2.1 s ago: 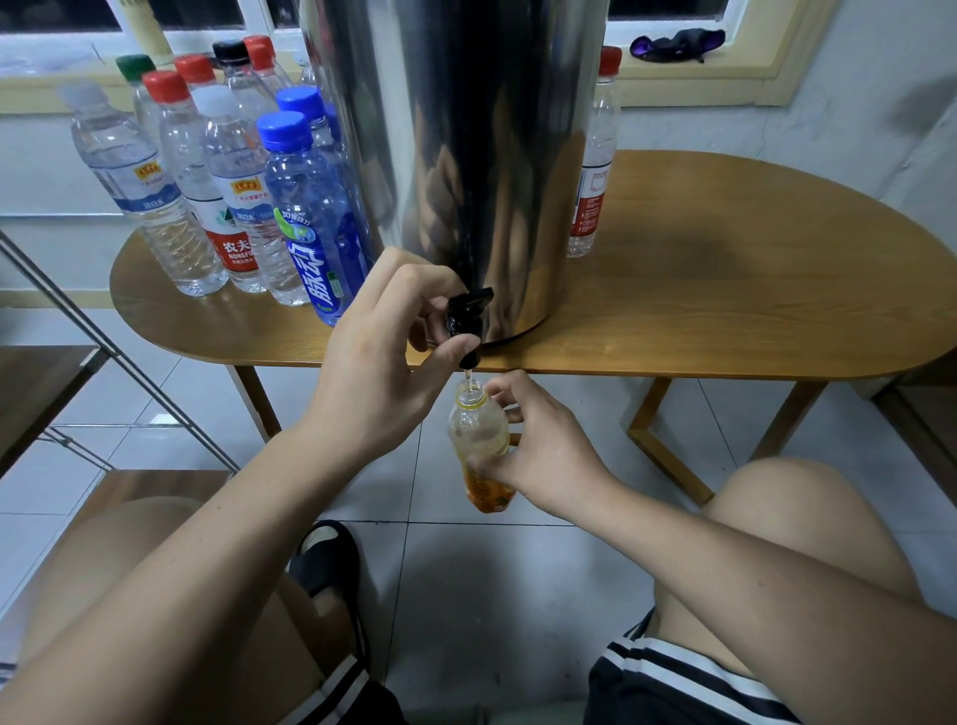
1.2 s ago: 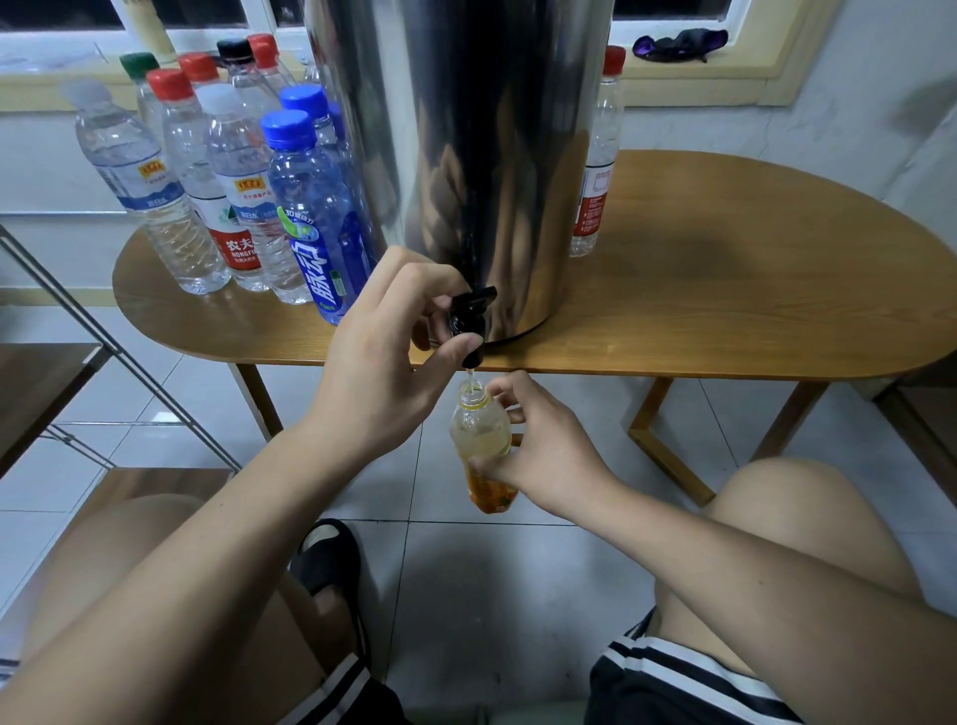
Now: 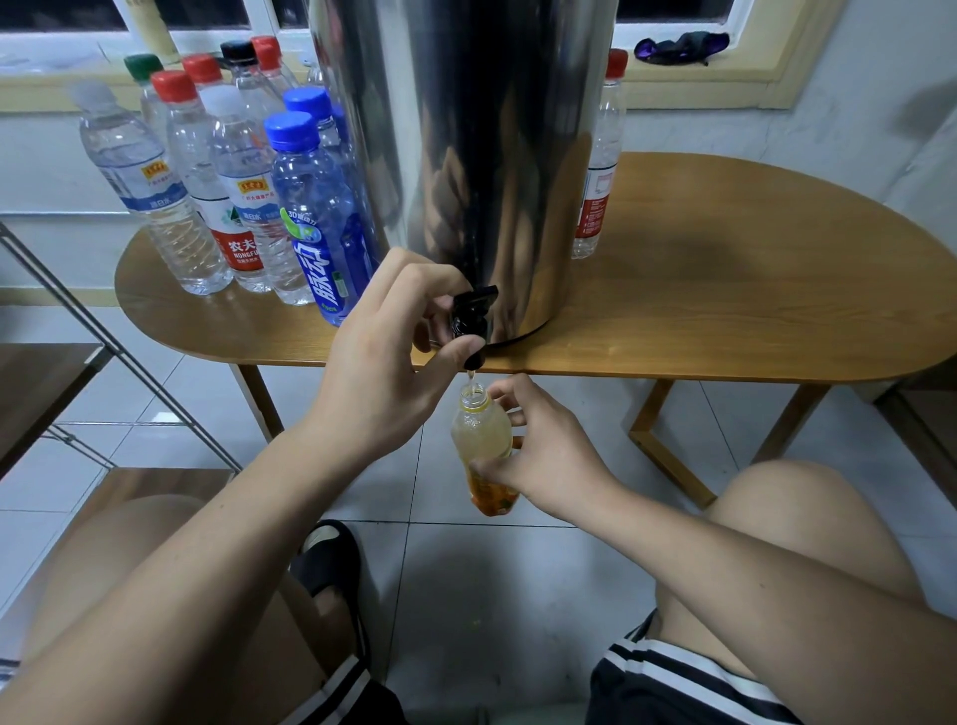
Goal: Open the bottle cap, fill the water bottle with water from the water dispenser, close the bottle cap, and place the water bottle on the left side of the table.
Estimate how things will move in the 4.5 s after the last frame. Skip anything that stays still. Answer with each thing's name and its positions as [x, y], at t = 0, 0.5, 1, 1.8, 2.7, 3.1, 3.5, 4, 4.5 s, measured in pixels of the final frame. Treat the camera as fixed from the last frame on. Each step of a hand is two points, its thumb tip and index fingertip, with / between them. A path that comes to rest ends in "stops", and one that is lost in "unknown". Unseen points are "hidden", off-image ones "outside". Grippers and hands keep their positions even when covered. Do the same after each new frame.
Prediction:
small bottle with orange-yellow label: [484, 451] [486, 451] [485, 452] [484, 465] [482, 469] stops
yellow bottle cap: hidden [366, 337] [371, 346] [445, 394] [463, 410] [460, 408] [460, 413] stops
left hand: [472, 338]/[456, 296] [424, 334]/[396, 283] [385, 357]/[396, 336] [467, 411]/[459, 387] [486, 437]/[477, 391] [483, 426]/[472, 402] [489, 434]/[465, 400] [482, 431]/[473, 408] [475, 438]/[483, 413]
right hand: [466, 455]/[487, 396] [470, 460]/[491, 396] [473, 464]/[490, 398] [468, 472]/[485, 405] [460, 481]/[475, 410] [462, 478]/[478, 420] [460, 484]/[475, 418] [460, 485]/[476, 422] [460, 486]/[478, 427]

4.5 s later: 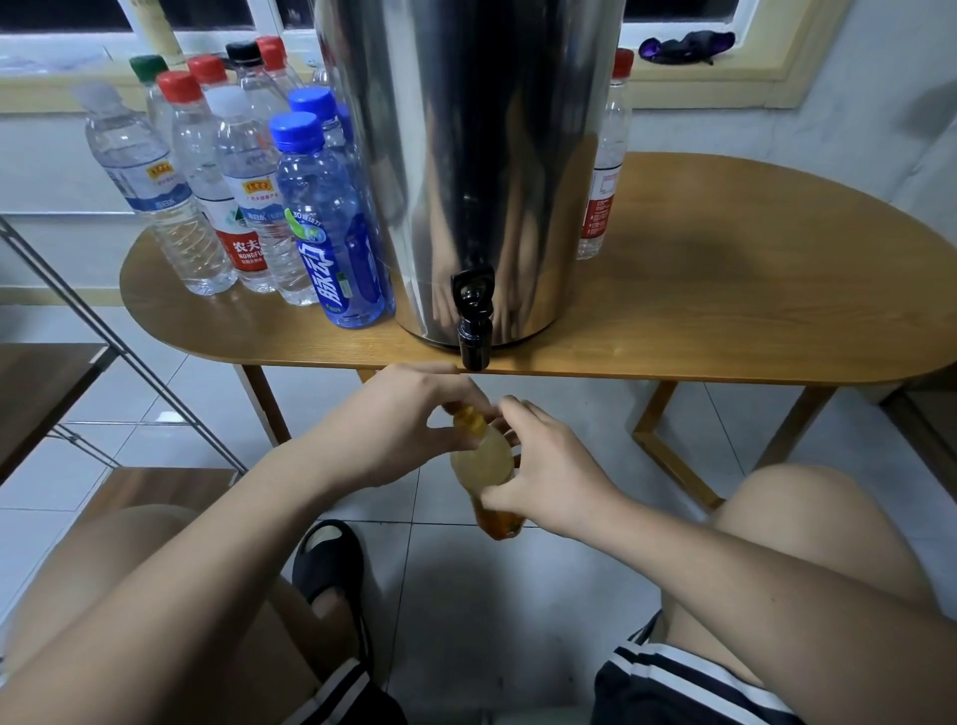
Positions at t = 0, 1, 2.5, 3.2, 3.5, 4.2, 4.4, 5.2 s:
small bottle with orange-yellow label: [486, 475] [488, 469] [491, 470] [500, 457] [488, 459] [288, 291] [256, 265] [257, 235]
yellow bottle cap: [468, 419] [467, 411] [475, 416] [509, 391] [509, 404] [241, 179] [200, 177] [210, 138]
left hand: [479, 439]/[487, 414] [489, 429]/[480, 409] [484, 432]/[481, 411] [490, 496]/[487, 416] [489, 494]/[486, 424] [312, 317]/[271, 251] [288, 293]/[228, 238] [283, 263]/[216, 229]
right hand: [464, 487]/[482, 429] [467, 479]/[483, 422] [468, 481]/[490, 420] [487, 473]/[510, 398] [485, 478]/[504, 394] [487, 458]/[499, 411] [487, 465]/[495, 423] [506, 433]/[512, 410]

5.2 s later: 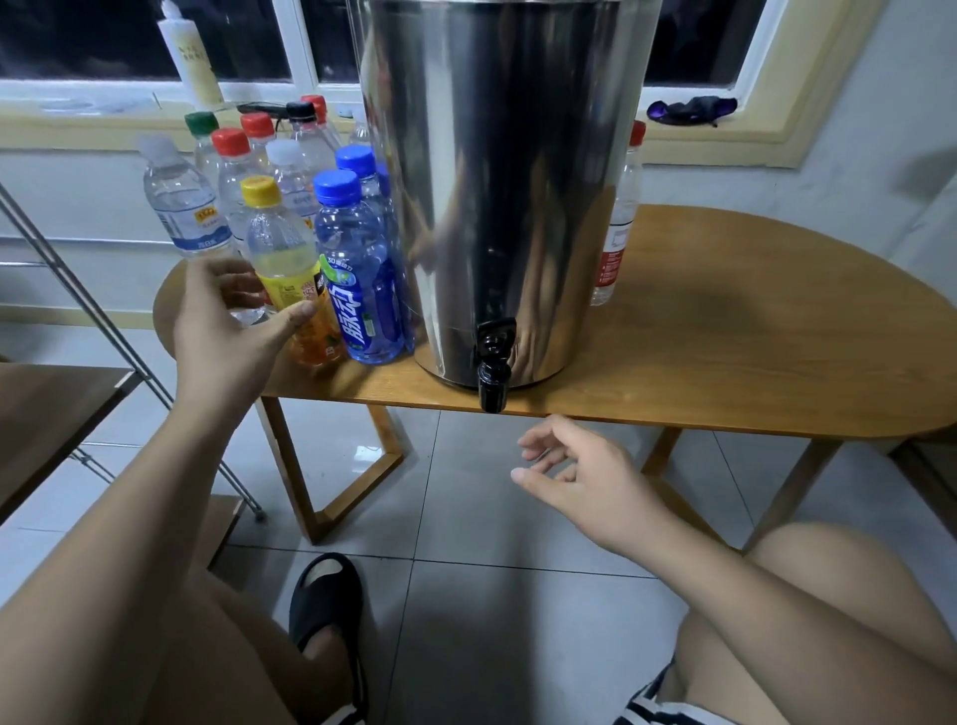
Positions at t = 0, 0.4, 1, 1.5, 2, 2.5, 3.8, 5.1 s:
clear bottle with red and white label: [618, 223] [618, 223] [618, 223] [640, 221] [639, 338] [535, 478] [544, 543] [537, 510]
red bottle cap: [637, 133] [637, 133] [637, 133] [672, 119] [681, 219] [523, 398] [492, 469] [450, 423]
left hand: [315, 303]/[256, 271] [366, 366]/[344, 348] [413, 414]/[412, 399] [411, 415]/[413, 398] [437, 417]/[431, 395] [459, 417]/[440, 397] [479, 487]/[502, 457] [462, 441]/[452, 417]
right hand: [518, 473]/[524, 451] [596, 344]/[610, 330] [598, 232]/[647, 202] [618, 248]/[658, 217] [618, 386]/[653, 328] [530, 519]/[547, 459] [514, 556]/[517, 475] [509, 531]/[522, 458]

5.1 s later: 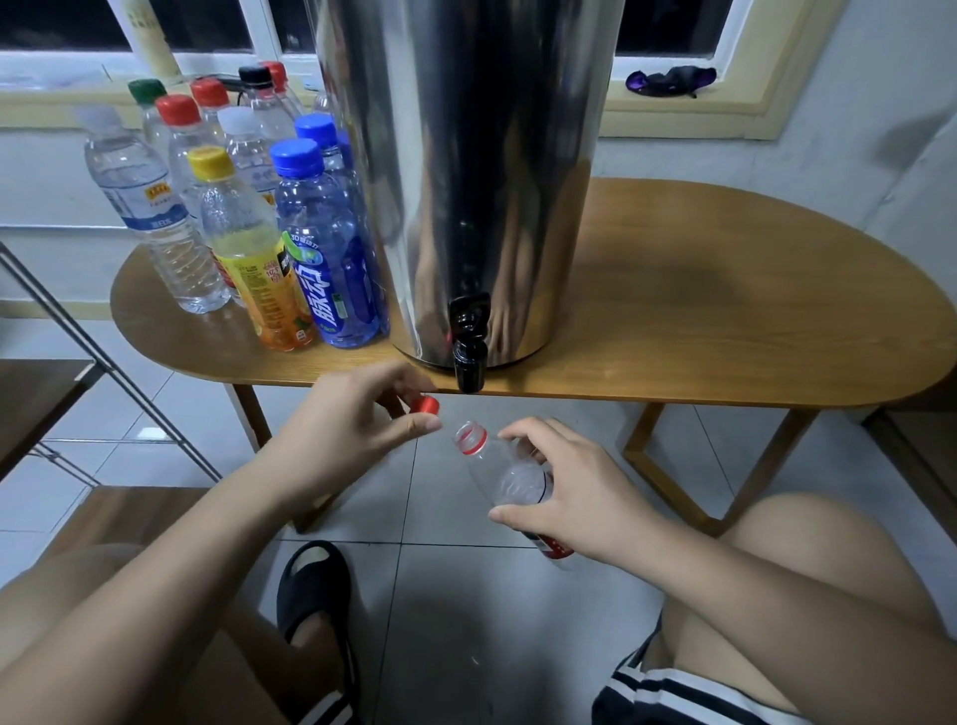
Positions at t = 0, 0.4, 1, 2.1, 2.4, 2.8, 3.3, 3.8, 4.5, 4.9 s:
clear bottle with red and white label: [517, 490] [504, 477] [487, 466] [482, 457] stops
red bottle cap: [426, 405] [373, 358] [381, 367] [381, 367] [381, 367] [381, 367] [381, 367] hidden hidden hidden
black dispenser tap lever: [470, 314] [470, 314] [470, 314] [482, 368] stops
left hand: [440, 424]/[429, 399] [389, 369]/[377, 347] [448, 361]/[429, 311] [449, 366]/[468, 364] [456, 376]/[458, 338] [465, 395]/[460, 334] [469, 395]/[461, 331] [474, 392]/[463, 332] stops
right hand: [490, 513]/[502, 439] [478, 485]/[502, 419] [460, 475]/[488, 406] [456, 471]/[489, 403] [457, 468]/[487, 399] stops

